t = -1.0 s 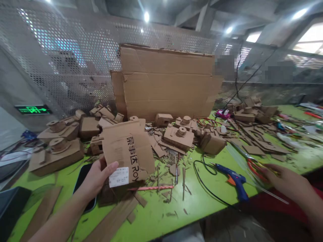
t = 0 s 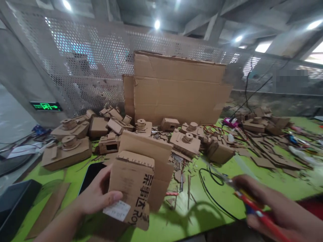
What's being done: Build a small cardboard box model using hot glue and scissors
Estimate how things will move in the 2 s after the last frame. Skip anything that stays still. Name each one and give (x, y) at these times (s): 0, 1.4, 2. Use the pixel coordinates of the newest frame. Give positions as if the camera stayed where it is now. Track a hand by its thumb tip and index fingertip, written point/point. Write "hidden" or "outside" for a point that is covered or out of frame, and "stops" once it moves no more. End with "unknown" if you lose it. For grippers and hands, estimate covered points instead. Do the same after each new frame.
small open cardboard box with printed label: (130, 190) (130, 202) (133, 204)
flat square cardboard sheet: (155, 161) (162, 171) (164, 174)
scissors with red and yellow handles: (242, 196) (208, 197) (208, 200)
left hand: (122, 192)/(124, 171) (118, 201)/(124, 176) (122, 204)/(131, 179)
right hand: (237, 212)/(226, 184) (207, 210)/(199, 186) (204, 210)/(197, 190)

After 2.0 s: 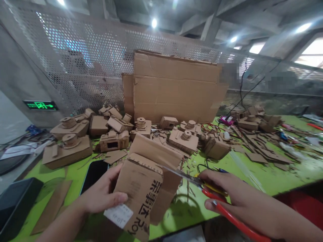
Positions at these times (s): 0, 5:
small open cardboard box with printed label: (136, 196) (130, 183)
flat square cardboard sheet: (166, 168) (155, 169)
scissors with red and yellow handles: (207, 188) (174, 164)
left hand: (127, 197)/(134, 174) (126, 162)/(141, 162)
right hand: (203, 200)/(196, 183) (153, 220)/(162, 229)

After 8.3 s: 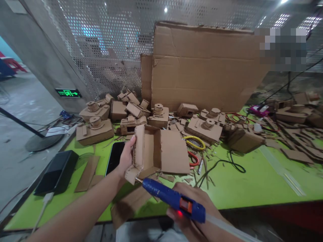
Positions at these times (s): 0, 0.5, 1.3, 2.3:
blue hot glue gun: (173, 198) (173, 205) (180, 194) hidden
left hand: (136, 138)/(153, 137) (135, 137)/(152, 135) (132, 136)/(151, 137) (128, 136)/(146, 132)
right hand: (170, 209)/(178, 214) (169, 212)/(180, 220) (178, 202)/(187, 212) unknown

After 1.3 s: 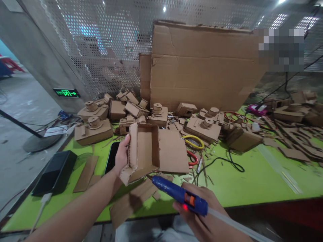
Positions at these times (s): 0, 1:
left hand: (131, 136)/(150, 137) (127, 136)/(145, 131)

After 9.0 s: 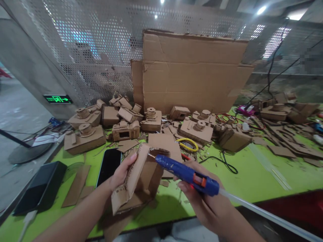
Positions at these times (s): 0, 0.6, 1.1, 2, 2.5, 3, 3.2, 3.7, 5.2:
small open cardboard box with printed label: (139, 178) (141, 176) (140, 171) (139, 163) (138, 160) (136, 159) (134, 158) hidden (137, 166)
blue hot glue gun: (187, 174) (180, 186) (171, 202) (166, 211) (166, 216) (171, 206) (176, 200) (181, 191) (187, 167)
right hand: (180, 181)/(179, 183) (173, 192)/(183, 202) (166, 208)/(178, 214) (160, 220)/(170, 221) (160, 225)/(171, 223) (166, 212)/(178, 217) (172, 204)/(183, 212) (179, 197)/(182, 202) (182, 172)/(185, 180)

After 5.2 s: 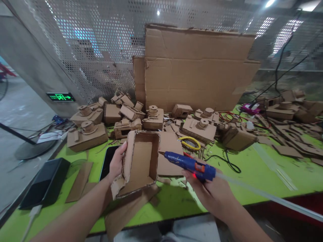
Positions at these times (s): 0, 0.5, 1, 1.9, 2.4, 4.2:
small open cardboard box with printed label: (139, 163) (136, 159) (136, 157) (136, 157) (134, 156) (135, 152)
flat square cardboard sheet: (170, 148) (170, 148) (170, 148) (170, 148) (170, 148) (164, 154)
blue hot glue gun: (189, 165) (186, 184) (175, 200) (177, 197) (216, 165) (212, 178)
left hand: (128, 144)/(142, 142) (123, 141)/(139, 137) (123, 142)/(135, 137) (123, 142)/(134, 137) (120, 141)/(134, 136) (127, 138)/(136, 135)
right hand: (185, 170)/(187, 178) (180, 188)/(191, 199) (172, 207)/(173, 204) (171, 203)/(183, 209) (217, 171)/(218, 166) (177, 144)/(181, 146)

